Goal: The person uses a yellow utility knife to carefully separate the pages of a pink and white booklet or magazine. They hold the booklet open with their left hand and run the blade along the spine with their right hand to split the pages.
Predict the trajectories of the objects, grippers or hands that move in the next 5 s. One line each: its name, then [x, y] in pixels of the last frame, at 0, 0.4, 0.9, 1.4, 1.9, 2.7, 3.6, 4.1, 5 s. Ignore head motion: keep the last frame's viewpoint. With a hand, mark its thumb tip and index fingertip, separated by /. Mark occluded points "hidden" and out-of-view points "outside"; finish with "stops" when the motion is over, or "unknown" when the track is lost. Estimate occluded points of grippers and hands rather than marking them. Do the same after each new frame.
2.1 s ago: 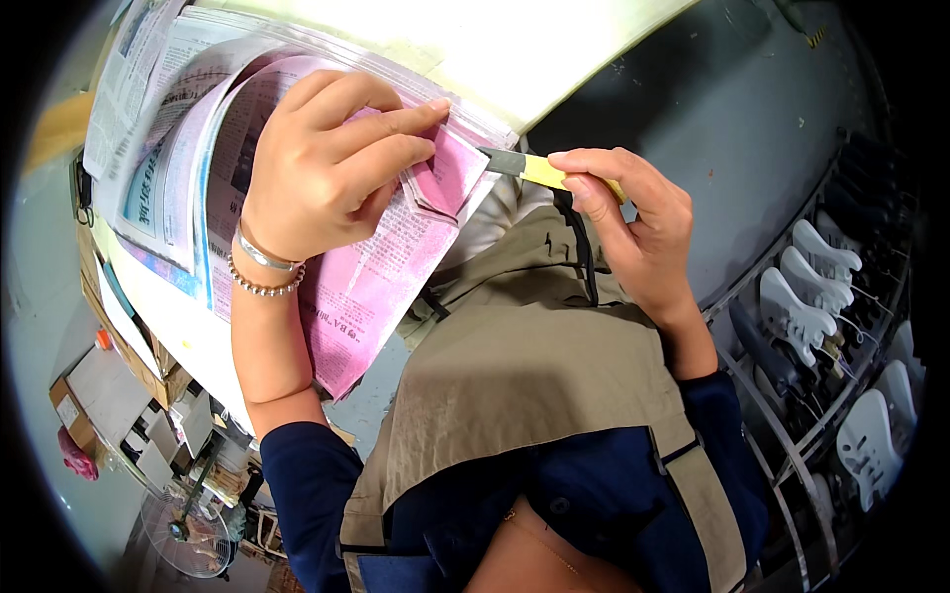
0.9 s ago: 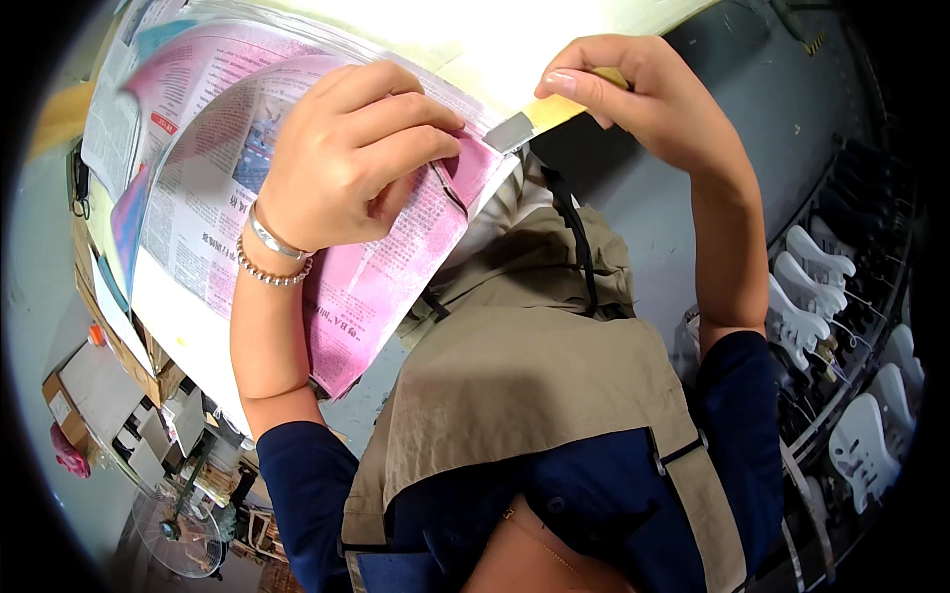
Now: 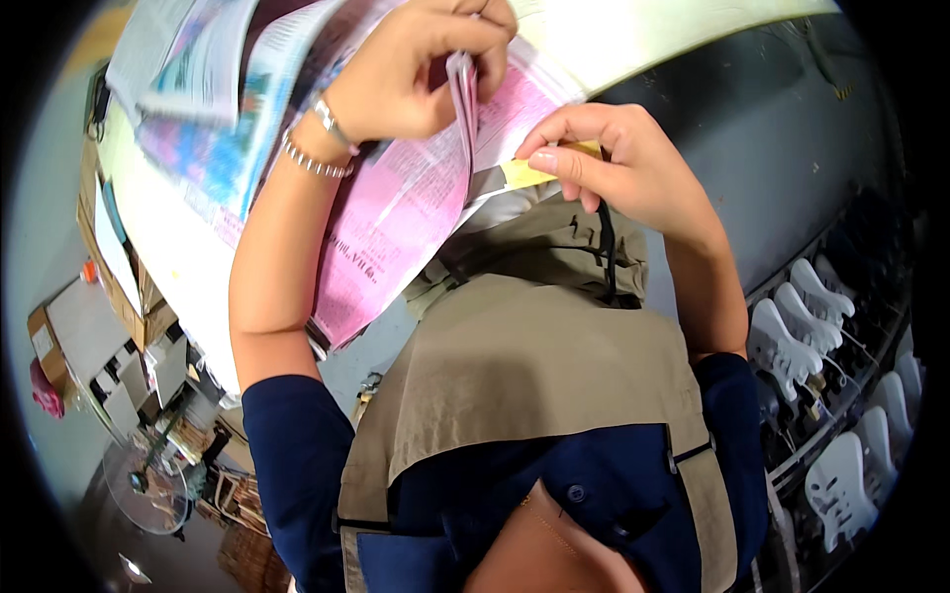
yellow utility knife: [528, 172] [490, 207] [441, 243] [384, 340] [617, 157] [624, 142] [623, 137] [626, 121] [595, 86]
pink and white newspaper stack: [349, 156] [335, 178] [333, 179] [320, 186] [340, 157] [361, 131] [366, 126] [365, 130] [358, 132]
left hand: [495, 106]/[469, 87] [490, 51]/[460, 63] [480, 32]/[458, 51] [442, 11]/[433, 33] [458, 69]/[441, 68] [462, 132]/[478, 88] [460, 114]/[492, 93] [465, 114]/[501, 95] [454, 106]/[509, 96]
right hand: [531, 158]/[526, 166] [495, 187]/[490, 190] [440, 233]/[442, 237] [390, 336]/[389, 333] [644, 157]/[628, 144] [648, 148]/[635, 132] [645, 144]/[638, 128] [649, 109]/[635, 100] [591, 61]/[588, 75]

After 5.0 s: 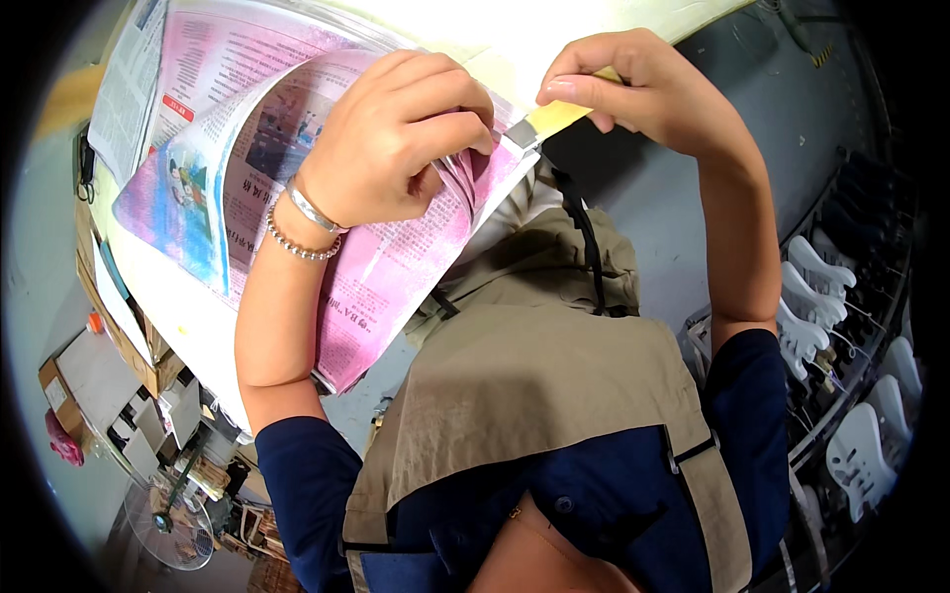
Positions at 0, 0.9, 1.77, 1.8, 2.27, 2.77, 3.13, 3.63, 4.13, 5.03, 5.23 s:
yellow utility knife: [557, 114] [415, 304] [595, 176] [602, 170] [566, 178] [591, 159] [593, 156] [595, 151] [594, 154] [594, 149] [592, 142]
pink and white newspaper stack: [330, 196] [316, 243] [321, 236] [325, 228] [329, 201] stops
left hand: [419, 154]/[470, 140] [389, 71]/[395, 97] [450, 134]/[413, 138] [450, 139]/[415, 141] [436, 178]/[429, 157] [444, 188]/[424, 147] [405, 162]/[426, 147] [414, 155]/[435, 143] stops
right hand: [548, 91]/[549, 103] [419, 306]/[421, 299] [621, 184]/[609, 167] [623, 179]/[612, 161] [595, 180]/[582, 162] [618, 161]/[606, 144] [618, 160]/[609, 144] [620, 155]/[611, 140] [617, 158]/[609, 142] [621, 154]/[613, 138] [617, 142]/[607, 129]

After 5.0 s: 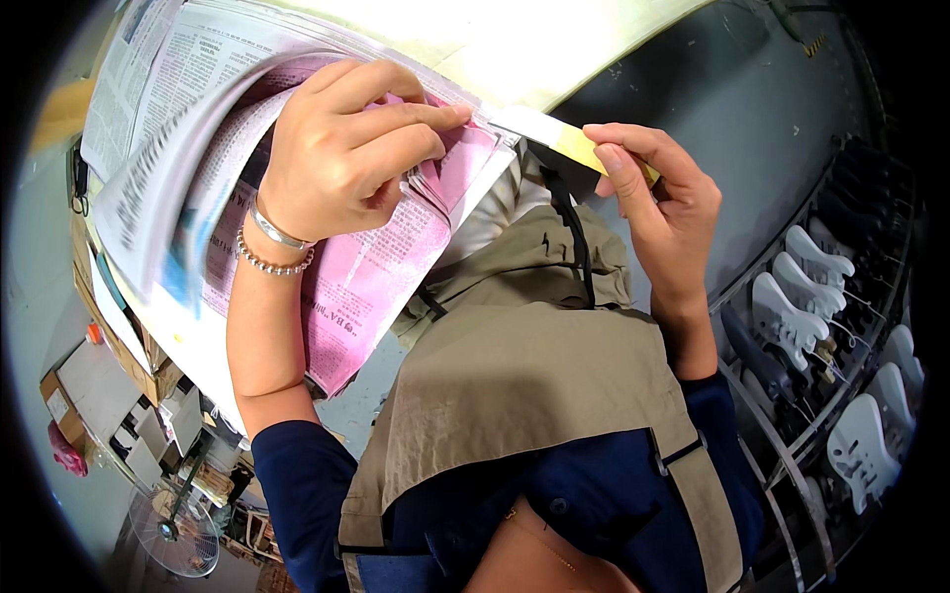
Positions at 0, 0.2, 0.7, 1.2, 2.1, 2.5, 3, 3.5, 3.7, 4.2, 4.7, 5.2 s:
yellow utility knife: [573, 144] [570, 136] [563, 101] [537, 111] [540, 110] [544, 114] [541, 110] [526, 135] [498, 170] [378, 337] [465, 298] [577, 147]
pink and white newspaper stack: [315, 205] [314, 204] [309, 203] [305, 209] [309, 223] [311, 221] [318, 214] [315, 213] [309, 224] [296, 246] [286, 246] [308, 208]
left hand: [393, 163]/[411, 144] [395, 162]/[413, 143] [395, 158]/[421, 141] [389, 156]/[422, 139] [396, 147]/[451, 130] [395, 146]/[446, 128] [393, 143]/[439, 129] [408, 141]/[441, 128] [442, 135]/[422, 129] [370, 52]/[369, 71] [373, 114]/[400, 109] [427, 171]/[398, 151]
right hand: [600, 147]/[592, 131] [596, 135]/[585, 122] [569, 76]/[564, 79] [531, 84]/[527, 98] [543, 88]/[531, 96] [546, 87]/[536, 97] [545, 79]/[531, 90] [521, 107]/[514, 122] [501, 148]/[497, 157] [381, 345]/[385, 337] [485, 286]/[469, 279] [597, 147]/[591, 133]

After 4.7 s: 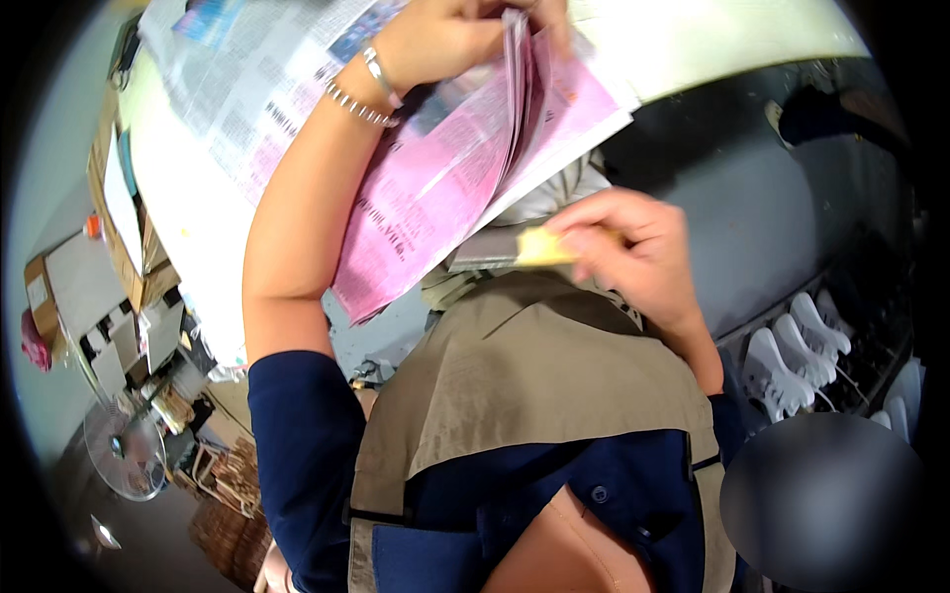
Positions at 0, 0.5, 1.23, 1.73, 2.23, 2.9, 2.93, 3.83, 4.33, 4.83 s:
yellow utility knife: [540, 246] [670, 140] [682, 133] [673, 113] [643, 106] [422, 278] [411, 290] [668, 149] [676, 140] [660, 150]
pink and white newspaper stack: [378, 133] [422, 100] [425, 89] [420, 87] [410, 94] [383, 130] [378, 136] [418, 102] [418, 92] [416, 94]
left hand: [541, 32]/[536, 48] [556, 106]/[518, 85] [516, 98]/[533, 89] [522, 112]/[543, 89] [518, 109]/[546, 87] outside/[504, 10] outside/[499, 5] [531, 107]/[522, 88] [501, 103]/[530, 94] [497, 104]/[514, 93]
right hand: [565, 238]/[549, 228] [687, 145]/[684, 133] [700, 137]/[694, 126] [689, 97]/[678, 99] [644, 84]/[641, 92] [436, 283]/[428, 274] [421, 299]/[410, 286] [689, 154]/[685, 138] [697, 149]/[693, 133] [679, 156]/[674, 139]

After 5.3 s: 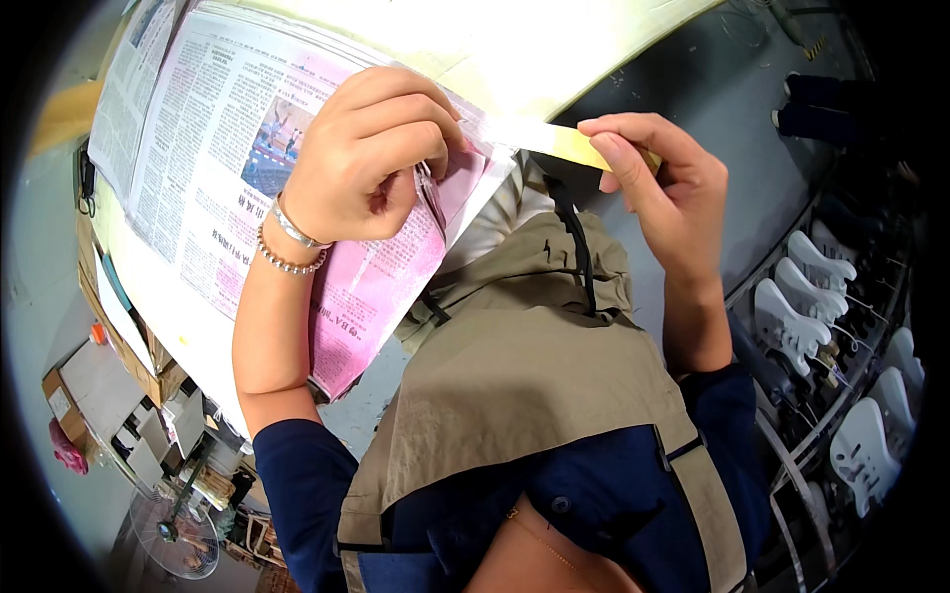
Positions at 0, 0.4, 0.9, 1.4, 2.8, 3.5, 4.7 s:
yellow utility knife: [573, 145] [563, 124] [539, 136] [427, 283] [554, 191] [552, 186] [545, 110]
pink and white newspaper stack: [315, 205] [310, 205] [312, 211] [302, 248] [309, 212] stops
left hand: [405, 179]/[413, 168] [400, 163]/[428, 165] [398, 175]/[427, 161] [392, 110]/[383, 125] [427, 260]/[392, 164] [409, 195]/[400, 162] [411, 181]/[420, 160]
right hand: [597, 141]/[587, 130] [565, 98]/[566, 101] [538, 114]/[535, 123] [432, 280]/[434, 276] [580, 195]/[569, 178] [575, 186]/[564, 170] [535, 83]/[537, 94]

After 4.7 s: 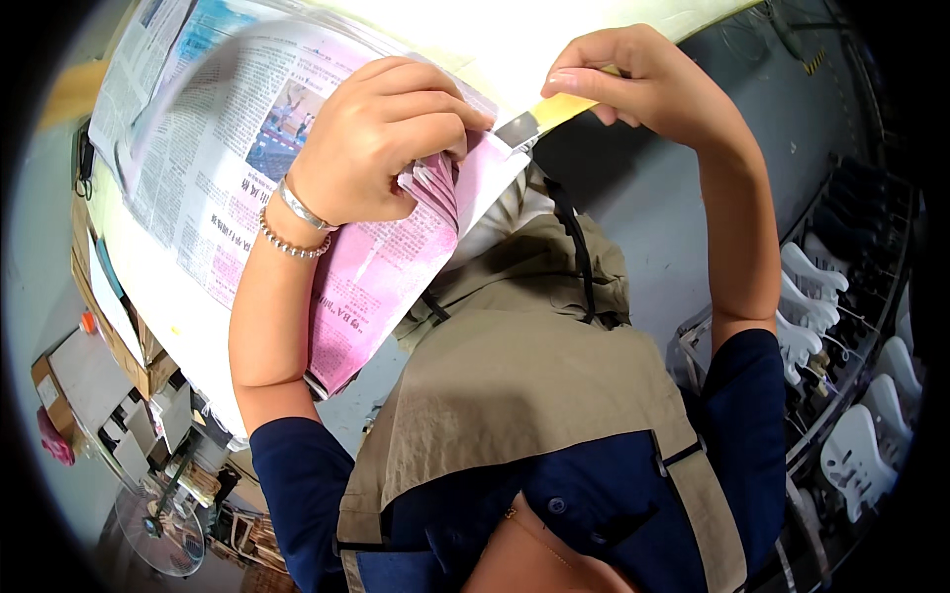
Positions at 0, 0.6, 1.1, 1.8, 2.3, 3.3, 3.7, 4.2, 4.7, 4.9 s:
yellow utility knife: [558, 110] [507, 187] [365, 360] [538, 195] [606, 180] [582, 191] [607, 144] [587, 127] [559, 141] [534, 178]
pink and white newspaper stack: [319, 196] [315, 215] [297, 249] [314, 221] [322, 200] [323, 188] [324, 188] [327, 183] [322, 190] [321, 198]
left hand: [422, 173]/[434, 151] [435, 165]/[428, 143] [331, 65]/[349, 81] [433, 143]/[433, 129] [410, 153]/[431, 124] [443, 212]/[401, 159] [400, 158]/[423, 152] [441, 183]/[427, 155] [416, 175]/[430, 152] [435, 174]/[430, 149]
right hand: [550, 83]/[550, 94] [512, 170]/[512, 180] [371, 365]/[369, 357] [560, 191]/[546, 180] [625, 179]/[620, 167] [604, 193]/[596, 177] [634, 134]/[619, 126] [586, 101]/[585, 107] [562, 116]/[563, 130] [535, 157]/[531, 164]

